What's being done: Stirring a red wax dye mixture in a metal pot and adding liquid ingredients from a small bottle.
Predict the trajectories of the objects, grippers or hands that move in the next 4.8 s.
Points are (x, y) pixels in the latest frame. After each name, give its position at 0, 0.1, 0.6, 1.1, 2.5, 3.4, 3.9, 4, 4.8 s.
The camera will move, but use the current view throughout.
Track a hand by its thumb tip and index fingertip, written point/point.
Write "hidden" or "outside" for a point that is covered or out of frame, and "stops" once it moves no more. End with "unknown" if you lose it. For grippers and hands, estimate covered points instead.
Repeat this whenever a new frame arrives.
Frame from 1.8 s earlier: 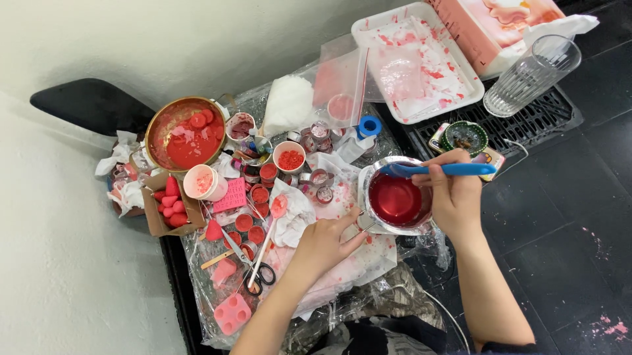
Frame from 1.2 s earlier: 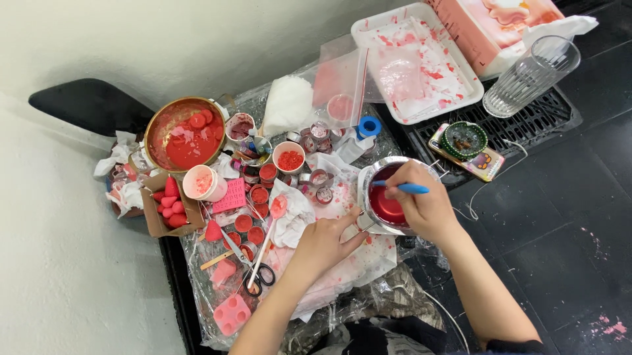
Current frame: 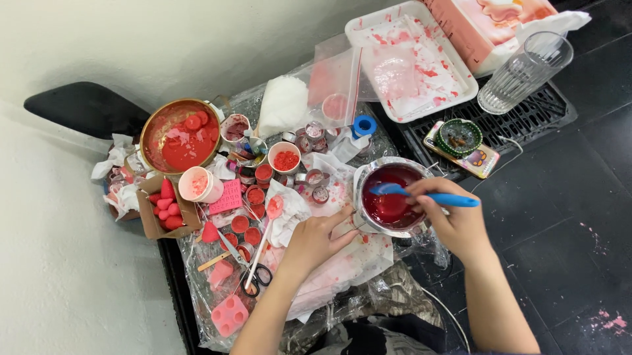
blue silicone spatula: (425, 195) (413, 194) (399, 208) (411, 197) (430, 165) (394, 183) (419, 186) (408, 196) (436, 195)
right hand: (420, 196)/(413, 191) (406, 194)/(403, 191) (390, 214)/(389, 215) (405, 196)/(398, 201) (424, 156)/(421, 160) (384, 187)/(383, 189) (415, 182)/(405, 187) (400, 194)/(390, 197) (433, 192)/(438, 176)

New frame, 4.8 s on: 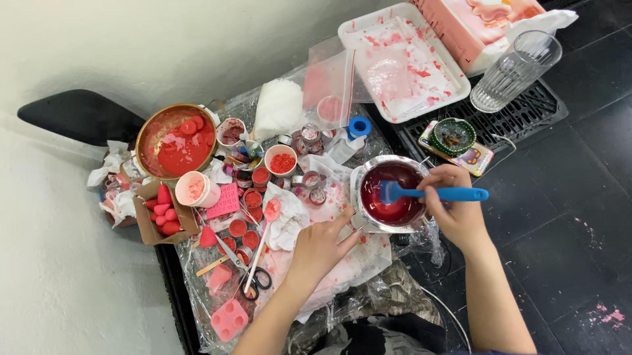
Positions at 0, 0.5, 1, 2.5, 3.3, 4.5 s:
blue silicone spatula: (433, 193) (444, 194) (442, 185) (444, 199) (422, 225) (445, 202)
right hand: (430, 190)/(434, 175) (444, 187)/(453, 186) (445, 184)/(455, 171) (449, 184)/(447, 186) (411, 212)/(415, 221) (470, 195)/(456, 207)

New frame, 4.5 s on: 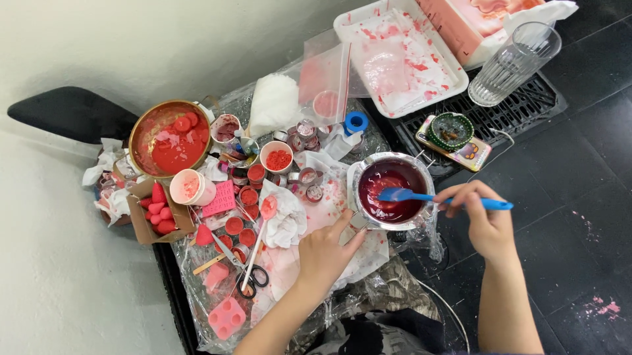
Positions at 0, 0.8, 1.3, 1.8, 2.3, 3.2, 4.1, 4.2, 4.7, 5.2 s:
blue silicone spatula: (444, 199) (441, 193) (428, 202) (441, 209) (474, 213) (431, 206) (442, 208) (441, 210) (439, 204) (444, 201)
right hand: (470, 193)/(456, 205) (474, 182)/(457, 190) (457, 204)/(438, 209) (472, 197)/(451, 210) (520, 204)/(489, 218) (459, 195)/(441, 209) (465, 204)/(453, 211) (465, 200)/(453, 215) (459, 186)/(444, 204) (461, 204)/(461, 203)

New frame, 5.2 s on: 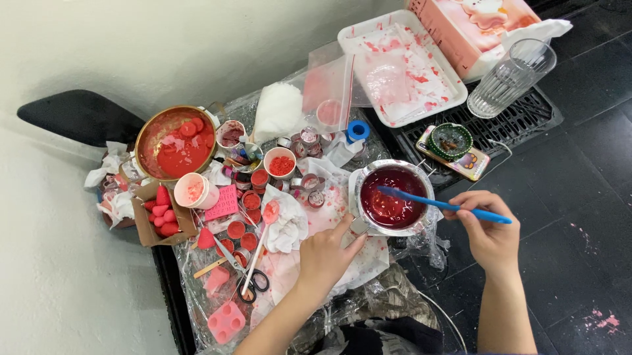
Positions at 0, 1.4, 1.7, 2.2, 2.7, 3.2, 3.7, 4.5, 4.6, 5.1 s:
blue silicone spatula: (444, 205) (435, 215) (427, 221) (453, 193) (416, 172) (446, 193) (436, 215) (427, 202) (433, 202) (435, 211)
right hand: (461, 208)/(462, 207) (461, 200)/(446, 223) (447, 208)/(433, 230) (460, 192)/(471, 187) (425, 170)/(428, 167) (453, 198)/(445, 191) (446, 201)/(446, 205) (436, 203)/(436, 198) (444, 204)/(441, 195) (457, 218)/(449, 223)

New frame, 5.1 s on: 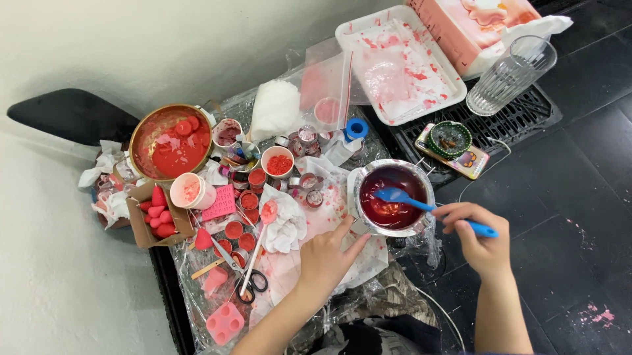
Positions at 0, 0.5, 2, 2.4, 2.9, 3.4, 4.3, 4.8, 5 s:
blue silicone spatula: (434, 210) (430, 213) (428, 217) (428, 210) (354, 234) (327, 250) (326, 248) (336, 248) (325, 249)
steel melting pot with wire handle: (391, 197) (391, 197) (391, 197) (384, 195) (309, 235) (302, 240) (295, 240) stops
left hand: (368, 238)/(350, 218) (368, 238)/(350, 217) (369, 238)/(351, 216) (354, 249)/(342, 244) (297, 299)/(284, 299) (293, 293)/(280, 278) (289, 289)/(277, 266) stops
right hand: (457, 217)/(449, 222) (447, 198)/(437, 228) (453, 201)/(439, 229) (453, 207)/(450, 209) (371, 233)/(369, 227) (330, 253)/(334, 251) (330, 248)/(329, 247) (340, 238)/(338, 246) (329, 249)/(328, 248)

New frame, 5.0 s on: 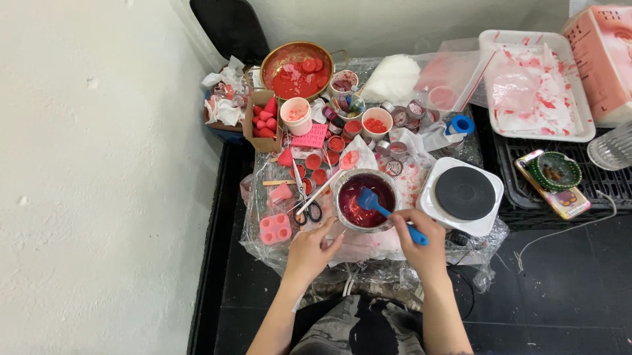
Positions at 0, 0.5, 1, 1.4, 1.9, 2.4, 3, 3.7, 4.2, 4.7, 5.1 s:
blue silicone spatula: (392, 217) (399, 223) (396, 218) (398, 225) (397, 215) (391, 212) (396, 213) (366, 150) stops
paper cup with pale pink wax: (295, 114) (295, 114) (295, 114) (295, 114) (295, 114) (295, 114) (295, 114) (295, 114) (294, 108) (310, 168) (313, 169)
left hand: (341, 238)/(334, 218) (342, 238)/(334, 216) (343, 238)/(334, 216) (343, 238)/(333, 215) (343, 238)/(335, 216) (342, 237)/(334, 217) (343, 238)/(335, 213) (316, 185)/(309, 171) (292, 126)/(289, 120) (312, 191)/(312, 181) (317, 190)/(317, 181)
right hand: (398, 216)/(395, 216) (412, 211)/(405, 222) (402, 209)/(398, 213) (411, 207)/(402, 219) (406, 201)/(400, 208) (398, 195)/(394, 201) (407, 186)/(400, 195) (378, 162)/(423, 134) (349, 137)/(352, 122) (345, 116)/(352, 103) (337, 108)/(337, 101)

